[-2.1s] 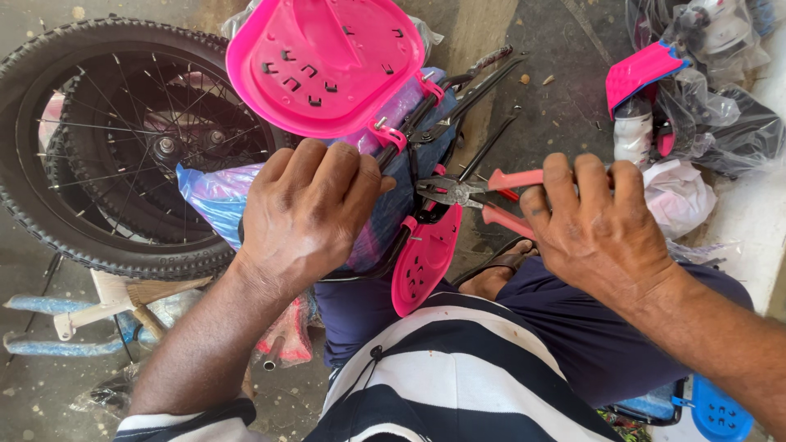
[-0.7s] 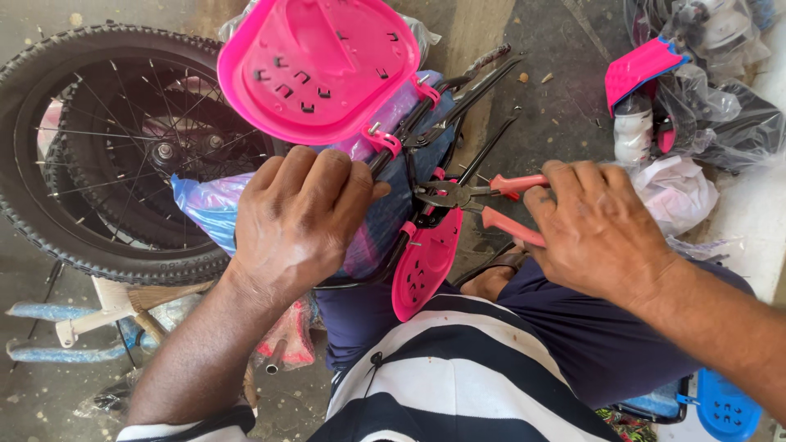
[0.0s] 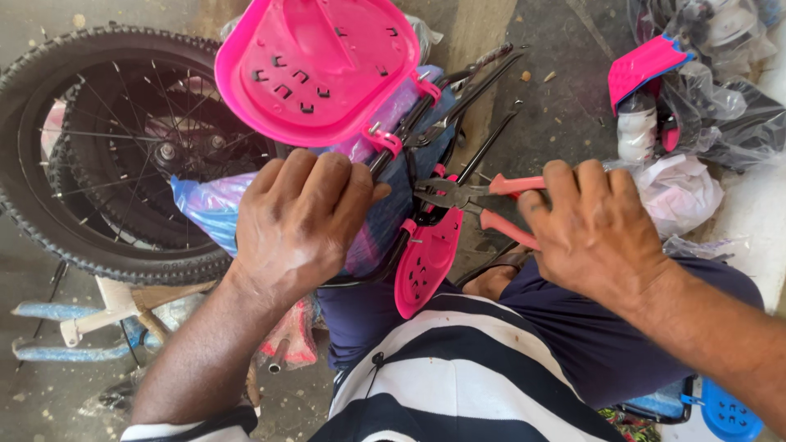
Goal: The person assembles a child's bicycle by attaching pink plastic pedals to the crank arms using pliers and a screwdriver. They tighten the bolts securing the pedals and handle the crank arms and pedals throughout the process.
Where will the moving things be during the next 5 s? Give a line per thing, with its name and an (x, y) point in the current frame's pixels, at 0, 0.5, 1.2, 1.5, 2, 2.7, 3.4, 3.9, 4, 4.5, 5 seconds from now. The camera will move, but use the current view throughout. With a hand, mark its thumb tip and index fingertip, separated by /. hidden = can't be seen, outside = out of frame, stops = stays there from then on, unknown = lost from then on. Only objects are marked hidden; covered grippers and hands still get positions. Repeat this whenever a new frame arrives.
pliers with salmon-red handles: (484, 201) (496, 193) (492, 168) (490, 156) (495, 157) (495, 176) (492, 165) (493, 171) (493, 166) (493, 177) (502, 166)
left hand: (380, 191)/(359, 175) (380, 197)/(359, 178) (366, 204)/(364, 182) (366, 203)/(363, 179) (368, 203)/(366, 181) (371, 203)/(369, 185) (369, 200)/(365, 183) (373, 200)/(368, 185) (371, 200)/(368, 183) (374, 204)/(373, 186) (370, 201)/(365, 186)
right hand: (544, 226)/(552, 207) (531, 239)/(527, 205) (527, 223)/(512, 177) (540, 194)/(516, 145) (535, 190)/(514, 146) (515, 232)/(501, 180) (537, 199)/(517, 156) (530, 205)/(516, 161) (546, 192)/(518, 152) (520, 238)/(505, 194) (530, 212)/(516, 166)

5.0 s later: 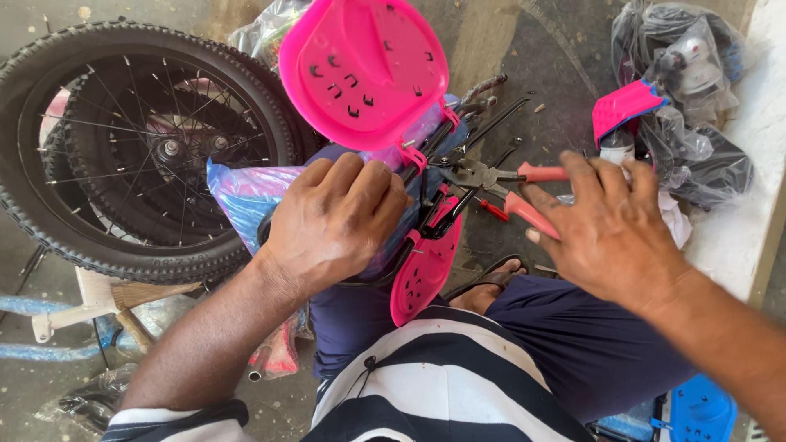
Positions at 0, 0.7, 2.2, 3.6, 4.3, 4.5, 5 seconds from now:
left hand: (389, 206)/(387, 191) (400, 206)/(388, 189) (403, 212)/(389, 197) (404, 209)/(390, 194) stops
right hand: (532, 231)/(521, 187) (527, 236)/(534, 200) (533, 247)/(543, 217) (548, 246)/(538, 203) (553, 255)/(538, 213) (557, 208)/(559, 187) (556, 206)/(541, 158)

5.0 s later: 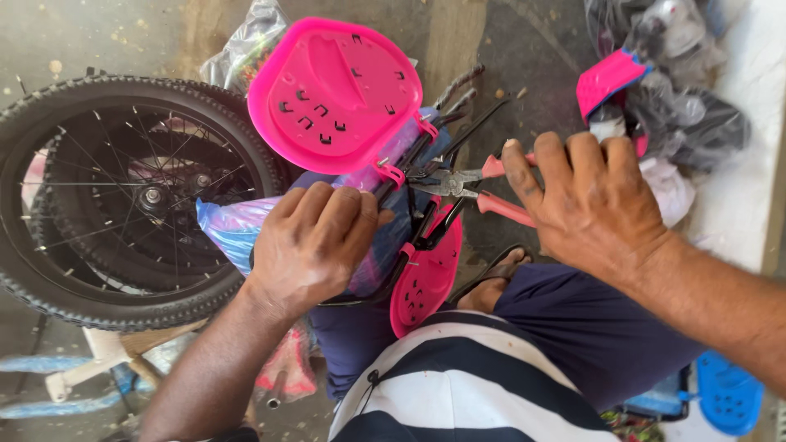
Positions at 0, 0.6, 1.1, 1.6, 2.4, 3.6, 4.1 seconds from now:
bicycle carrier seat with pink footrests: (387, 211) (393, 215) (392, 223) (392, 225) (391, 221) (537, 153) (736, 162)
pliers with salmon-red handles: (481, 185) (492, 190) (491, 199) (491, 194) (488, 239) hidden (475, 224)
left hand: (381, 214)/(364, 199) (387, 213)/(368, 200) (389, 219)/(371, 206) (389, 217)/(371, 204) (391, 218)/(373, 205) (496, 180)/(484, 159) (470, 213)/(468, 198)
right hand: (543, 185)/(518, 139) (541, 230)/(500, 164) (533, 240)/(496, 175) (528, 203)/(515, 165) (527, 286)/(515, 264) (712, 107)/(670, 100) (695, 177)/(779, 163)

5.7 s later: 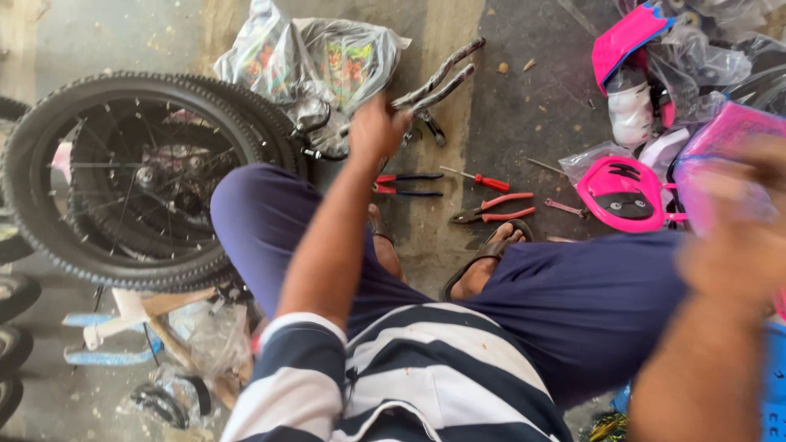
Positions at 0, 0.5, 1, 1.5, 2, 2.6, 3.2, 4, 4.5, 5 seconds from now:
plastic-wrapped handlebar with stem: (415, 108) (441, 90) (553, 50) (634, 120) (610, 140) (586, 108) (601, 107) (603, 142) (637, 148) (617, 155)
left hand: (411, 116)/(388, 104) (429, 154)/(410, 152) (446, 163)/(420, 163) (351, 74)/(402, 92) (450, 164)/(445, 133) (430, 156)/(435, 138) (426, 93)/(416, 97) (400, 106)/(411, 106) (423, 102)/(417, 78) (445, 140)/(441, 127)
right hand: (672, 180)/(703, 163) (513, 157)/(525, 128) (643, 111)/(590, 92) (656, 107)/(627, 113) (660, 125)/(615, 132) (645, 84)/(600, 99) (647, 96)/(618, 96) (593, 130)/(605, 133) (652, 131)/(639, 137) (631, 139)/(623, 147)

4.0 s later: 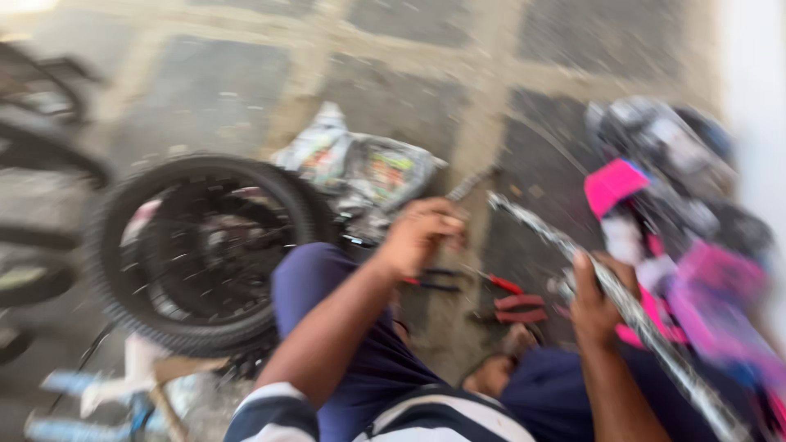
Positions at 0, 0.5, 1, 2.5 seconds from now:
plastic-wrapped handlebar with stem: (598, 273) (624, 281) (617, 283) (608, 284)
left hand: (446, 225)/(455, 226) (469, 225)/(462, 207) (490, 255)/(487, 245) (485, 241)/(484, 216)
right hand: (591, 262)/(599, 266) (634, 269)/(624, 272) (620, 273)/(613, 278) (612, 270)/(602, 278)

